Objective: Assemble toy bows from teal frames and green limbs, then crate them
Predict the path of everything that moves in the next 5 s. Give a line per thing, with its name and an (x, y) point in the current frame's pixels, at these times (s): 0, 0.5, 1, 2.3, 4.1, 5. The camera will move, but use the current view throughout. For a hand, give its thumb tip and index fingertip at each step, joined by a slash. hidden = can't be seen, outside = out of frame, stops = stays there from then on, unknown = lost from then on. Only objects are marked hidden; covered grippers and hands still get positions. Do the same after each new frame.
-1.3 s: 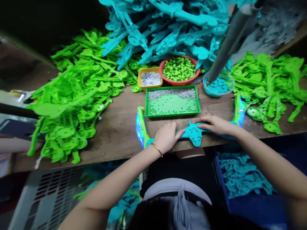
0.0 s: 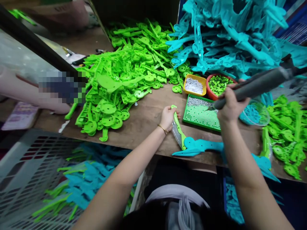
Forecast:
teal toy bow with green limbs: (224, 149) (222, 148) (220, 147) (221, 139) stops
grey electric screwdriver: (252, 87) (208, 91) (194, 76) (212, 89) (200, 91) (216, 93)
left hand: (175, 108)/(174, 108) (176, 110)/(174, 108) (178, 112)/(176, 109) (178, 122)/(172, 114) (182, 127)/(174, 120) (186, 132)/(175, 123)
right hand: (226, 90)/(236, 85) (194, 93)/(198, 94) (184, 82)/(188, 81) (196, 95)/(199, 91) (187, 99)/(192, 96) (199, 98)/(207, 93)

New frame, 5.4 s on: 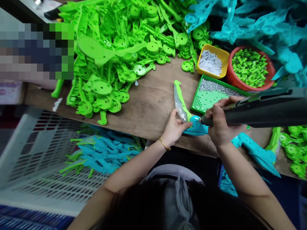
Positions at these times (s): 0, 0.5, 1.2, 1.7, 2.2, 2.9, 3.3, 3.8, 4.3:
teal toy bow with green limbs: (237, 139) (238, 137) (234, 135) (236, 143) (238, 141) (233, 136) (235, 137) (233, 147) (233, 145)
grey electric screwdriver: (257, 111) (262, 94) (247, 86) (250, 121) (249, 103) (247, 88) (248, 90) (248, 137) (250, 126)
left hand: (196, 123)/(184, 110) (195, 123)/(183, 111) (193, 124)/(182, 111) (191, 120)/(183, 110) (191, 120)/(182, 108) (185, 130)/(179, 127) (186, 128)/(177, 124) (186, 127)/(176, 125) (185, 128)/(175, 125)
right hand: (214, 109)/(228, 100) (226, 95)/(250, 82) (215, 87)/(222, 84) (208, 118)/(229, 104) unknown

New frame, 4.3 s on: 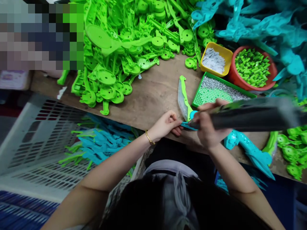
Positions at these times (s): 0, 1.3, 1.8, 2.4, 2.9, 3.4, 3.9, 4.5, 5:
teal toy bow with green limbs: (232, 140) (228, 133) (229, 137) (216, 130) stops
grey electric screwdriver: (249, 117) (278, 119) (252, 119) (259, 88) (273, 111) (272, 101) (261, 92) outside (273, 117)
left hand: (185, 122)/(175, 119) (200, 128)/(197, 115) (199, 127)/(196, 116) (201, 126)/(197, 117) (198, 123)/(194, 117) (198, 123)/(195, 117) (198, 124)/(194, 117) (214, 144)/(212, 119) (215, 143)/(210, 119)
right hand: (204, 111)/(221, 97) (233, 111)/(254, 101) (210, 114)/(225, 102) (227, 86)/(236, 82) (221, 108)/(240, 97) (236, 93)/(249, 87) (230, 88)/(235, 87) (262, 109)/(286, 101) (239, 110)/(252, 103)

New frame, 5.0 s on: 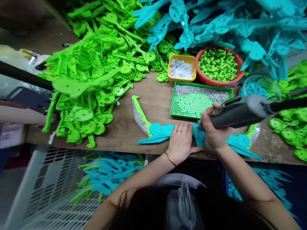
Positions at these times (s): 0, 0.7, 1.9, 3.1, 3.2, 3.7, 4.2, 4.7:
teal toy bow with green limbs: (200, 134) (201, 133) (187, 133) (186, 134) (185, 134) (184, 134) (184, 133) (183, 131)
grey electric screwdriver: (236, 113) (259, 97) (274, 90) (263, 127) (255, 126) (261, 95) (243, 94) (270, 126)
left hand: (204, 148)/(192, 124) (204, 150)/(192, 124) (189, 147)/(180, 123) (197, 138)/(193, 126) (197, 138)/(193, 126) (198, 138)/(189, 127) (197, 137)/(192, 125) (197, 136)/(190, 124)
right hand: (204, 113)/(215, 103) (221, 96)/(229, 91) (237, 92)/(241, 90) (219, 125)/(226, 117) (213, 125)/(221, 117) (227, 96)/(233, 92) (217, 95)/(221, 90) (220, 127)/(231, 115)

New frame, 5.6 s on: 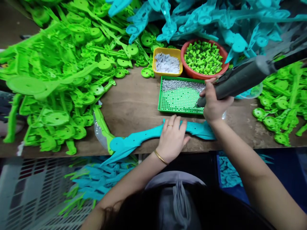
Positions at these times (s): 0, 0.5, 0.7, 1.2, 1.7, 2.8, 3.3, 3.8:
grey electric screwdriver: (237, 80) (231, 83) (231, 83) (273, 88) (243, 119) (301, 89) (268, 112) (270, 103)
left hand: (189, 136)/(186, 121) (203, 139)/(195, 118) (203, 139)/(195, 118) (200, 136)/(188, 122) (198, 134)/(188, 121) (203, 139)/(194, 118) (211, 137)/(204, 120) (208, 134)/(203, 118)
right hand: (209, 83)/(211, 81) (204, 88)/(205, 85) (204, 88)/(205, 85) (224, 94)/(229, 87) (202, 120)/(206, 112) (243, 95)/(249, 87) (224, 113)/(231, 104) (232, 106)/(236, 98)

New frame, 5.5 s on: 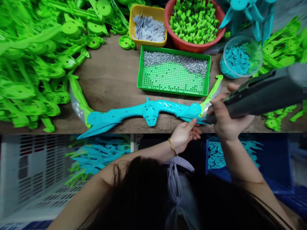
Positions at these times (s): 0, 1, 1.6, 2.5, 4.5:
teal toy bow with green limbs: (151, 112) (148, 114) (148, 114) (148, 115) (146, 117)
grey electric screwdriver: (261, 93) (253, 56) (278, 79) (271, 94) (252, 62)
left hand: (196, 118)/(199, 127) (185, 119)/(184, 127) (191, 122)/(190, 129) (192, 123)/(191, 135) (198, 135)/(201, 117)
right hand: (216, 103)/(228, 89) (216, 62)/(222, 56) (246, 77)/(263, 62) (220, 91)/(230, 84) (213, 65)/(210, 61)

